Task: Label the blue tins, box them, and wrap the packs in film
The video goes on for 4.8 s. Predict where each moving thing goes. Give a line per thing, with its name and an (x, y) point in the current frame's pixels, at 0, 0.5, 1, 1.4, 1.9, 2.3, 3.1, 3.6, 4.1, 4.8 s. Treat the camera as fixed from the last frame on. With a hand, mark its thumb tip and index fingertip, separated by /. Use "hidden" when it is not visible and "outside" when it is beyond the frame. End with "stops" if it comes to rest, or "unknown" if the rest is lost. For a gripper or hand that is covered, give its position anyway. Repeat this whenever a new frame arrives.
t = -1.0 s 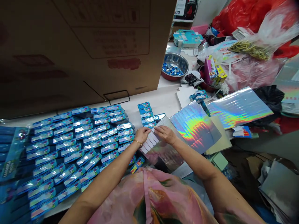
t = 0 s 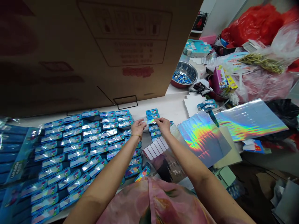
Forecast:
holographic sticker sheet: (167, 159) (167, 159) (167, 159) (170, 161) (168, 155) (165, 156) (165, 156) (165, 156) (178, 167) (179, 174)
holographic label strip: hidden hidden hidden hidden (164, 134) (157, 122) (149, 112) (150, 111) (153, 111) (153, 111)
left hand: (147, 122)/(144, 119) (146, 118)/(142, 115) (143, 118)/(143, 116) (161, 138)/(161, 140) (158, 133)/(159, 135) (150, 122)/(152, 124) (144, 113)/(144, 114) (145, 113)/(146, 114) (171, 150)/(172, 151) (170, 155)/(173, 154)
right hand: (155, 119)/(155, 120) (156, 115)/(155, 116) (158, 117)/(154, 117) (164, 135)/(161, 133) (170, 137)/(168, 138) (161, 120)/(161, 122) (153, 110)/(153, 112) (156, 114)/(152, 112) (176, 146)/(175, 146) (173, 151)/(171, 151)

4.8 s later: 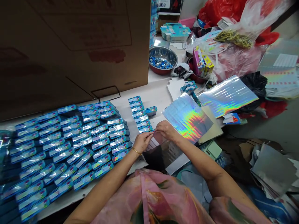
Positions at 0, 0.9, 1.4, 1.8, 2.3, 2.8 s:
holographic sticker sheet: (164, 151) (160, 142) stops
holographic label strip: (154, 132) (155, 113) (158, 107) (155, 108) stops
left hand: (153, 135)/(156, 134) (150, 117)/(149, 112) (154, 110)/(153, 103) (151, 109)/(150, 110) (149, 110)/(148, 111) (151, 110)/(149, 112)
right hand: (155, 132)/(153, 132) (163, 112)/(161, 113) (165, 107)/(166, 107) (157, 107)/(157, 109) (159, 108)/(158, 109) (160, 109)/(158, 107)

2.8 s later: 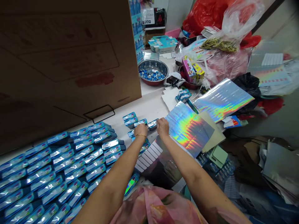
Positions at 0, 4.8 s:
left hand: (148, 126)/(147, 128) (142, 204)/(144, 193)
right hand: (157, 123)/(155, 121) (159, 158)/(157, 159)

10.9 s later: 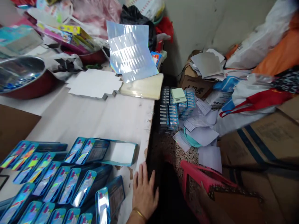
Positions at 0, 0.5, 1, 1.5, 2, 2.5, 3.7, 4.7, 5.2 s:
blue tin: (109, 200) (109, 200) (109, 200) (109, 200) (109, 200) (107, 200) (127, 192) (117, 158) (117, 160)
pair of blue tins: hidden hidden hidden (79, 188) (79, 188) (77, 189) (106, 203) (94, 170) (87, 187)

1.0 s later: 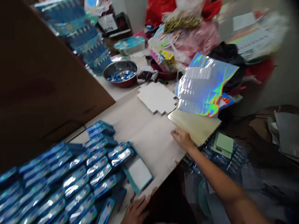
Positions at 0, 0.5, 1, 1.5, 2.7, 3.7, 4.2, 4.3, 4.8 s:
blue tin: (110, 208) (110, 208) (110, 208) (111, 210) outside (136, 194) (151, 200) stops
pair of blue tins: hidden (105, 179) (105, 179) (104, 184) outside (121, 213) outside stops
blue tin: hidden (89, 223) (89, 223) (89, 223) (89, 223) (89, 223) (89, 223) outside (130, 223)
right hand: (172, 137)/(172, 139) (152, 124)/(153, 121) outside/(94, 199) (96, 200)/(95, 181) (113, 208)/(103, 195) (132, 170)/(129, 153) (98, 213)/(88, 196) outside outside

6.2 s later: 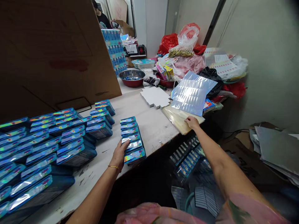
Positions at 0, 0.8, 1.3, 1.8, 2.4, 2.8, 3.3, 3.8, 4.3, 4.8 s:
clear plastic film bag: (180, 119) (142, 135) (137, 144) (144, 153) (174, 127) (183, 116) (167, 127) (155, 123) (143, 143) (139, 149)
left hand: (130, 140)/(130, 136) (139, 130)/(142, 131) (130, 138)/(125, 143) (131, 149)/(126, 153) (122, 141)/(124, 142) (144, 142)/(143, 139) (162, 130)/(158, 131) (151, 131)/(141, 123) (118, 153)/(117, 154) (106, 157)/(105, 162)
right hand: (185, 121)/(185, 122) (148, 147)/(147, 133) (151, 133)/(152, 130) (146, 144)/(146, 135) (182, 114)/(181, 111) (192, 108)/(192, 106) (183, 122)/(183, 116) (159, 127)/(157, 125) (149, 157)/(147, 138) (136, 148)/(138, 135)

